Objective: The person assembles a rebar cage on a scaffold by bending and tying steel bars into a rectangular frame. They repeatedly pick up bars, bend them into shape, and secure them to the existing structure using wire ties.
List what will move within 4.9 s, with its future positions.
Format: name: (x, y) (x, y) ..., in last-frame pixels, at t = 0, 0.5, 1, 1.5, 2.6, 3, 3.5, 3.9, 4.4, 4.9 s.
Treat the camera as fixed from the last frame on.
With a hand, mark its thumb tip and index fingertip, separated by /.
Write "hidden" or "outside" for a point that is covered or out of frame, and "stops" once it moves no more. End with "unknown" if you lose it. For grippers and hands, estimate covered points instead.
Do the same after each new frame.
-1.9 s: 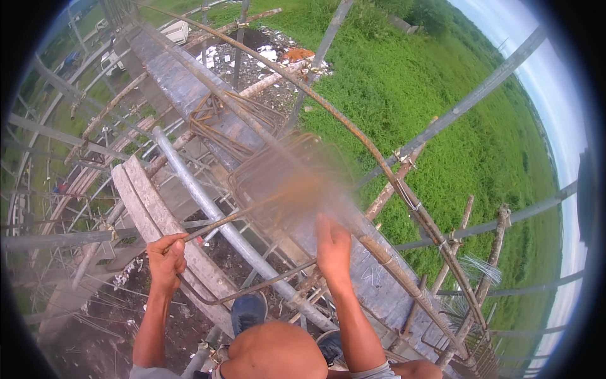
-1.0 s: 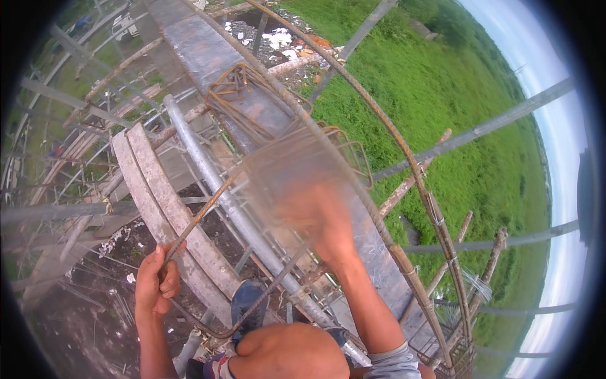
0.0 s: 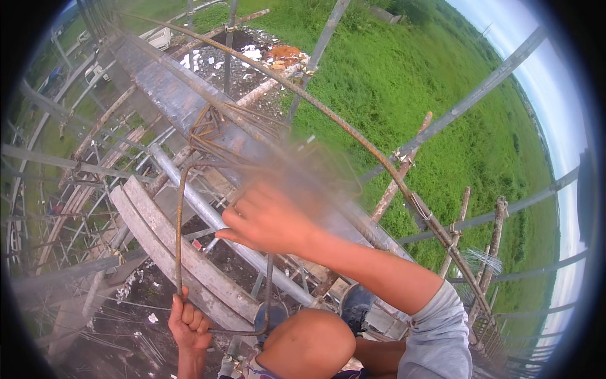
rectangular rebar stirrup: (225, 248) (246, 249) (269, 245) (265, 235) (255, 199) (284, 204) (297, 195) (309, 191) (305, 185) (306, 190)
left hand: (170, 297)/(185, 288) (196, 292)/(210, 287) (222, 287)/(238, 282) (209, 273)/(215, 253) (194, 254)/(204, 230) (223, 251)/(232, 228) (244, 245)/(252, 225) (263, 244)/(271, 221) (258, 240)/(266, 220) (263, 242)/(271, 225)
right hand: (221, 234)/(245, 220) (225, 227)/(244, 200) (254, 230)/(261, 202) (365, 141)/(360, 169) (352, 158)/(364, 119) (290, 157)/(303, 160) (281, 146)/(304, 149) (291, 148)/(315, 143) (366, 115)/(333, 141) (371, 121)/(329, 149)

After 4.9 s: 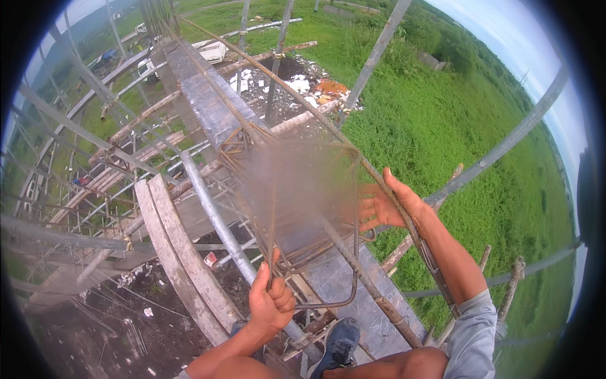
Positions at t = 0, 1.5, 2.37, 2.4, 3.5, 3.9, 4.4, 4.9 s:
rectangular rebar stirrup: (314, 226) (295, 192) (301, 186) (302, 185) (282, 144) (277, 139) (282, 154) (282, 154)
left hand: (260, 266)/(273, 252) (236, 187)/(243, 206) (230, 189)/(225, 184) (223, 183)/(218, 178) (235, 130)/(243, 132) (290, 107)/(287, 97) (266, 231)/(256, 219) (255, 302)/(248, 286)
right hand: (387, 165)/(345, 189) (369, 148)/(347, 169) (366, 151)/(349, 172) (368, 150)/(351, 171) (334, 150)/(321, 169) (357, 223)/(361, 215) (370, 203)/(373, 222) (370, 192)/(367, 208)

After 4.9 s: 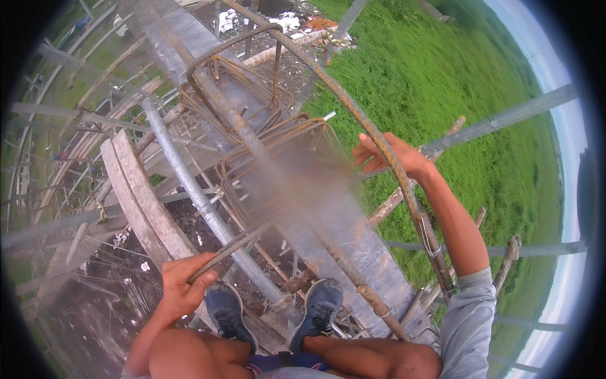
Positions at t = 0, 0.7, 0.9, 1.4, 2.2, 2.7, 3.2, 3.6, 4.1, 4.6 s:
rectangular rebar stirrup: (248, 239) (143, 261) (172, 265) (200, 267) (205, 270) (212, 233) (214, 227) (231, 199) (253, 158) (237, 181)
left hand: (217, 274)/(209, 254) (45, 280)/(62, 245) (75, 259)/(94, 252) (124, 269)/(140, 266) (133, 255)/(142, 254) (124, 203)/(132, 203) (91, 245)/(110, 218) (115, 224)/(129, 210) (134, 183)/(153, 170) (118, 208)/(133, 194)
right hand: (360, 135)/(356, 154) (238, 210)/(212, 184) (220, 177)/(212, 142) (250, 218)/(219, 172) (251, 236)/(232, 215) (272, 204)/(252, 171) (377, 136)/(362, 118) (375, 138)/(344, 139) (387, 125)/(347, 125) (327, 168)/(310, 142)

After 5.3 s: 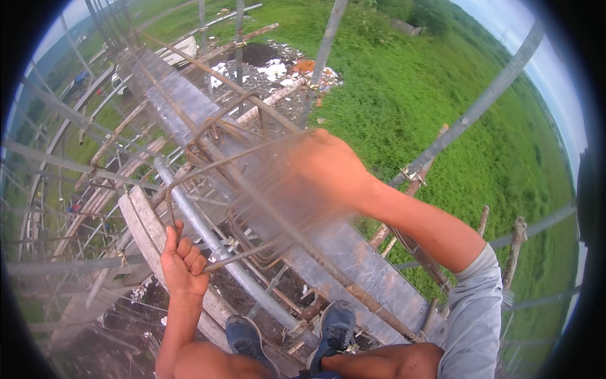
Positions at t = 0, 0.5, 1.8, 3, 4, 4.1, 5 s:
rectangular rebar stirrup: (248, 201) (257, 187) (236, 132) (237, 140) stops
stack of rebar stirrups: (284, 213) (284, 213) (284, 213) (301, 224) (343, 264) (344, 264) (337, 263)
left hand: (163, 229)/(176, 224) (182, 216)/(197, 230) (201, 92)/(201, 89) (256, 236)/(237, 215) (300, 269)/(294, 260) (300, 267)/(293, 261) (102, 376)/(124, 370)
right hand: (302, 181)/(294, 163) (347, 143)/(333, 149) (316, 173)/(320, 163) (324, 204)/(320, 195) (382, 237)/(390, 244) (381, 227)/(392, 242) (328, 123)/(319, 127)

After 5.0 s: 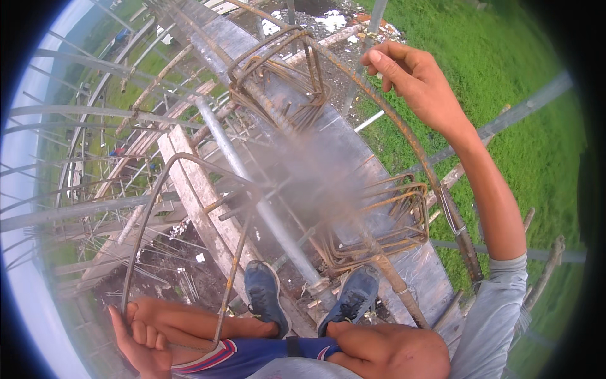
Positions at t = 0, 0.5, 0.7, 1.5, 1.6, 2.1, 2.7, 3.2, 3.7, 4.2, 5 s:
rectangular rebar stirrup: (185, 258) (233, 240) (243, 240) (304, 207) (296, 205) (333, 151) (289, 91) (293, 74) (298, 89) stops
rectangular rebar stirrup: hidden hidden hidden hidden hidden hidden hidden hidden hidden (347, 210) (254, 248)
left hand: (106, 311)/(128, 306) (164, 308)/(182, 310) (175, 304)/(188, 302) (215, 269)/(241, 274) (210, 270)/(231, 274) (246, 202)/(272, 209) (345, 43)/(322, 40) (356, 33)/(338, 12) (328, 224)/(317, 227) (280, 194)/(291, 206) (193, 307)/(206, 289)
right hand: (377, 56)/(368, 64) (267, 106)/(275, 99) (279, 105)/(292, 111) (391, 82)/(362, 118) (388, 72)/(353, 107) (401, 60)/(382, 76) (381, 161)/(383, 161) (423, 196)/(415, 185) (406, 189)/(403, 191) (385, 138)/(373, 154) (299, 141)/(290, 126)

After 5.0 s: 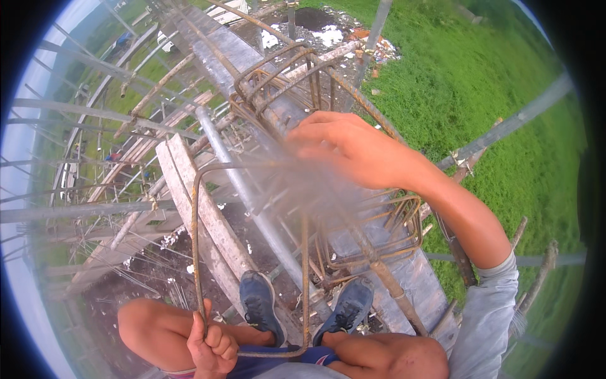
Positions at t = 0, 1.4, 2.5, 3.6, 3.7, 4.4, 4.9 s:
rectangular rebar stirrup: (252, 258) (264, 286) (249, 275) (244, 235) (250, 235) (254, 221) (266, 208)
left hand: (190, 314)/(203, 297) (197, 313)/(215, 299) (157, 284)/(173, 289) (170, 190)/(176, 205) (173, 192)/(180, 206) (169, 174)/(187, 179) (178, 168)/(200, 171)
right hand: (303, 153)/(294, 139) (324, 299)/(299, 247) (314, 108)/(310, 119) (311, 176)/(315, 196) (315, 173)/(318, 194) (337, 164)/(329, 178) (350, 155)/(355, 158)

